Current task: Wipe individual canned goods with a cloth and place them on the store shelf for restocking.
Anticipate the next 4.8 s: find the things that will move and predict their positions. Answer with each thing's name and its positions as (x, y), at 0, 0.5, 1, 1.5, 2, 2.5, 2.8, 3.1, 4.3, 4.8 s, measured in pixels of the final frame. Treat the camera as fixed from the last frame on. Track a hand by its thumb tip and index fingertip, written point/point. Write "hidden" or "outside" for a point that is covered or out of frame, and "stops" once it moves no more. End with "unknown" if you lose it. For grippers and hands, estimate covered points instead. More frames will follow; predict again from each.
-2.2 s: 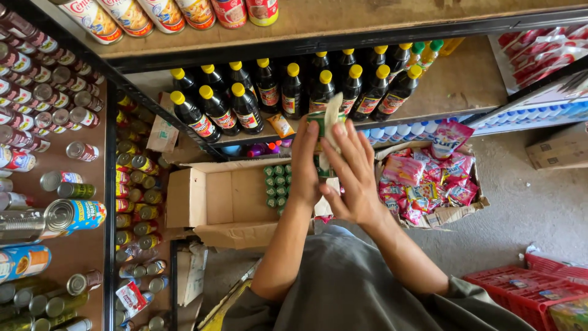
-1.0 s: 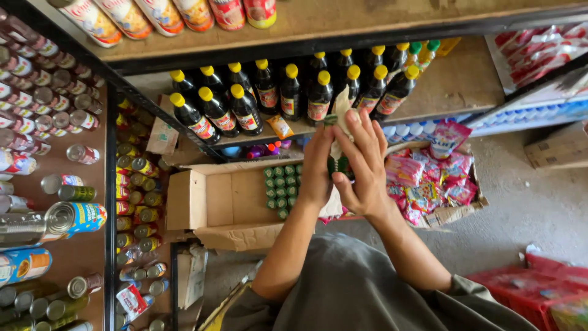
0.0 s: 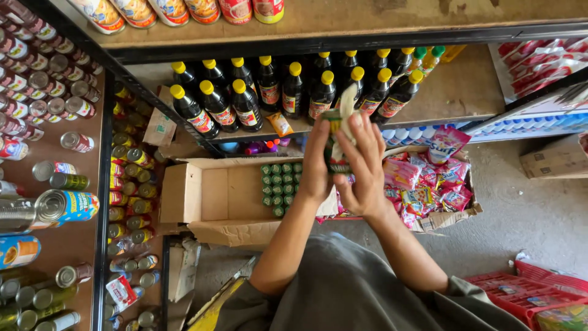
green Mega sardine can: (335, 143) (324, 129) (325, 112) (340, 140) (348, 144) (340, 129) (343, 144) (347, 141) (324, 133) (336, 145)
small off-white cloth: (346, 112) (340, 118) (332, 130) (355, 120) (360, 107) (352, 130) (354, 112) (361, 112) (332, 140) (343, 114)
left hand: (331, 123)/(341, 107) (317, 113)/(323, 92) (317, 105)/(322, 83) (333, 122)/(338, 102) (346, 123)/(355, 107) (331, 121)/(347, 100) (334, 128)/(348, 111) (351, 122)/(342, 107) (323, 122)/(330, 104) (328, 126)/(341, 111)
right hand: (337, 180)/(337, 133) (333, 187)/(330, 136) (324, 195)/(322, 149) (345, 186)/(344, 138) (350, 175)/(351, 120) (345, 202)/(338, 153) (347, 185)/(344, 129) (351, 186)/(350, 134) (329, 198)/(324, 155) (336, 182)/(335, 129)

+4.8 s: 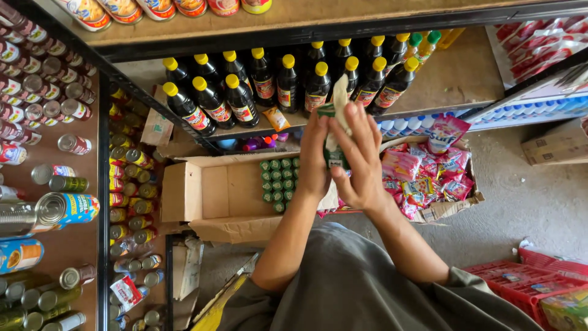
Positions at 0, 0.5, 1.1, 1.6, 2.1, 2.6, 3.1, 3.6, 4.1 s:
green Mega sardine can: (333, 138) (329, 131) (317, 119) (333, 129) (334, 132) (324, 131) (315, 121) (325, 113) (330, 117)
small off-white cloth: (338, 106) (337, 101) (330, 128) (345, 107) (342, 97) (332, 101) (325, 129) (338, 127) (343, 109)
left hand: (324, 118)/(337, 103) (316, 118)/(322, 103) (305, 108)/(315, 88) (325, 111)/(319, 98) (328, 114)/(335, 96) (322, 109)/(327, 87) (304, 108)/(316, 86) (311, 100)/(317, 88) (323, 102)/(327, 84)
right hand: (333, 175)/(331, 122) (331, 171)/(329, 119) (328, 194)/(321, 150) (335, 177)/(333, 130) (336, 164)/(335, 114) (325, 174)/(323, 120) (319, 195)/(316, 150) (327, 192)/(327, 150) (332, 174)/(332, 130)

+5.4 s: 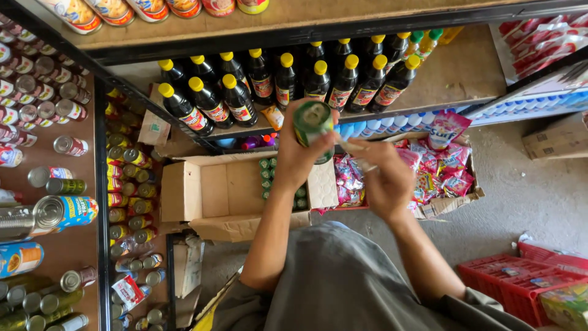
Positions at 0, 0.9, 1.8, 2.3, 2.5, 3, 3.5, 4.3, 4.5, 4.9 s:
green Mega sardine can: (314, 131) (335, 136) (331, 137) (324, 135) (326, 135) (334, 130) (342, 140) (349, 128) (346, 130) (348, 144)
small off-white cloth: (355, 153) (358, 143) (346, 137) (348, 138) (345, 137) (343, 143) (367, 136) (390, 136) (362, 123) (354, 105)
left hand: (341, 137)/(325, 105) (350, 135)/(340, 114) (343, 130)/(341, 114) (336, 128)/(330, 113) (337, 122)/(333, 111) (355, 124)/(339, 107) (358, 130)/(352, 116) (378, 141)/(356, 105) (343, 121)/(336, 98) (335, 117)/(340, 99)
right hand: (360, 161)/(351, 157) (366, 134)/(356, 133) (353, 126)/(346, 124) (355, 130)/(346, 127) (353, 132)/(345, 125) (350, 139)/(340, 133) (372, 124)/(366, 121) (399, 133)/(394, 131) (377, 145)/(361, 130) (354, 154)/(355, 116)

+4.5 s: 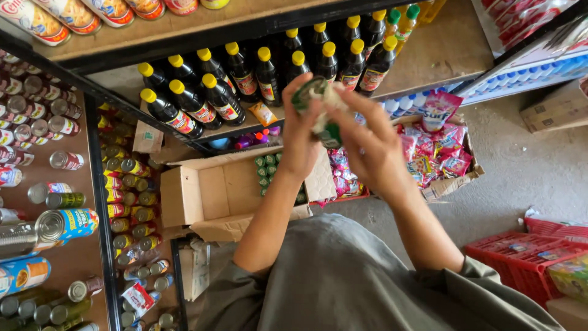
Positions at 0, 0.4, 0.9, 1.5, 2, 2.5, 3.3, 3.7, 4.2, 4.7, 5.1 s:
green Mega sardine can: (321, 112) (321, 125) (293, 113) (314, 107) (315, 111) (305, 112) (299, 110) (299, 108) (303, 107) (304, 110) (300, 104)
small off-white cloth: (329, 101) (318, 83) (319, 109) (333, 122) (328, 114) (318, 122) (305, 125) (304, 127) (301, 136) (311, 119) (295, 133)
left hand: (314, 102)/(309, 82) (309, 100)/(315, 83) (262, 86)/(312, 78) (305, 96)/(302, 99) (306, 101)/(311, 107) (289, 97)/(291, 107) (284, 97)/(286, 105) (281, 95)/(282, 103) (290, 89)/(293, 97) (294, 92)/(293, 101) (287, 84)/(289, 92)
right hand: (347, 123)/(328, 108) (322, 133)/(320, 94) (316, 142)/(319, 123) (336, 124)/(328, 126) (326, 120)/(322, 119) (320, 111)/(314, 114) (306, 112)/(304, 118) (306, 119)/(300, 126) (304, 132)/(299, 139) (315, 108)/(310, 117) (301, 128)/(297, 137)

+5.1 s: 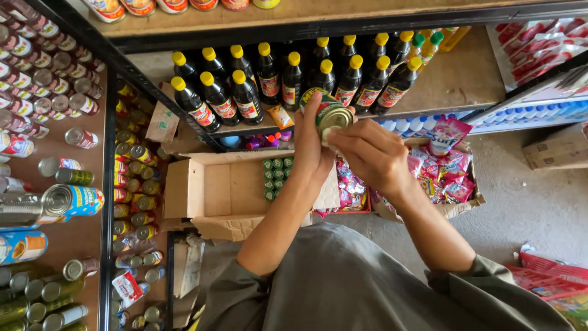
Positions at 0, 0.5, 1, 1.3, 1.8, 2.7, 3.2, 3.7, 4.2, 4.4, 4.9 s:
green Mega sardine can: (326, 113) (324, 90) (340, 28) outside outside hidden hidden hidden hidden hidden hidden
small off-white cloth: (328, 137) (373, 119) (361, 51) hidden hidden outside (259, 136) (283, 175) (307, 186) (304, 178) (320, 135)
green Mega sardine can: (269, 195) (269, 195) (269, 195) (269, 195) (269, 195) (269, 195) (269, 195) (269, 195) (276, 200) (275, 191) (310, 144)
left hand: (317, 92)/(315, 101) (325, 72)/(310, 69) (340, 23)/outside outside outside (312, 26)/(301, 4) (253, 146)/(247, 143) (269, 203)/(264, 198) (283, 203)/(270, 197) (283, 192)/(267, 187) (297, 141)/(299, 126)
right hand: (334, 132)/(329, 140) (372, 111)/(367, 103) (337, 41)/(339, 20) outside outside outside (259, 139)/(252, 126) (285, 177)/(282, 171) (310, 185)/(307, 180) (306, 180)/(302, 174) (324, 157)/(313, 139)

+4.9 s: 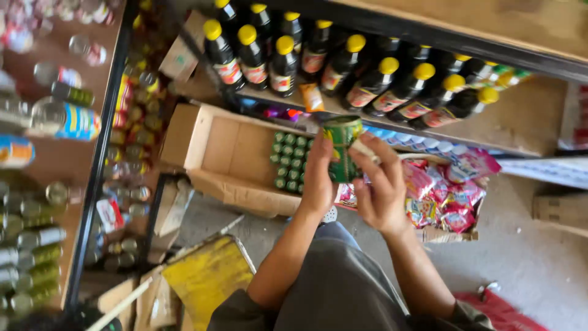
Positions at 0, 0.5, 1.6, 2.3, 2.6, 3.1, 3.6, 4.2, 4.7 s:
small off-white cloth: (364, 150) (437, 176) (481, 158) (418, 170) (427, 161) (409, 189) (428, 186) (445, 186) (458, 169)
green Mega sardine can: (343, 149) (415, 157) (425, 181) (406, 153) (407, 155) (399, 152) (399, 164) (402, 169) (406, 169)
left hand: (328, 140)/(335, 119) (408, 145)/(415, 118) (415, 147)/(436, 148) (394, 135)/(411, 136) (400, 138)/(423, 142) (398, 134)/(408, 124) (407, 142)/(413, 122) (406, 150)/(412, 140) (407, 147)/(417, 135)
right hand: (358, 180)/(353, 151) (377, 242)/(406, 186) (416, 218)/(449, 161) (372, 238)/(391, 188) (377, 237)/(394, 179) (374, 244)/(393, 193) (425, 196)/(415, 189) (460, 191)/(446, 182) (464, 174)/(462, 170)

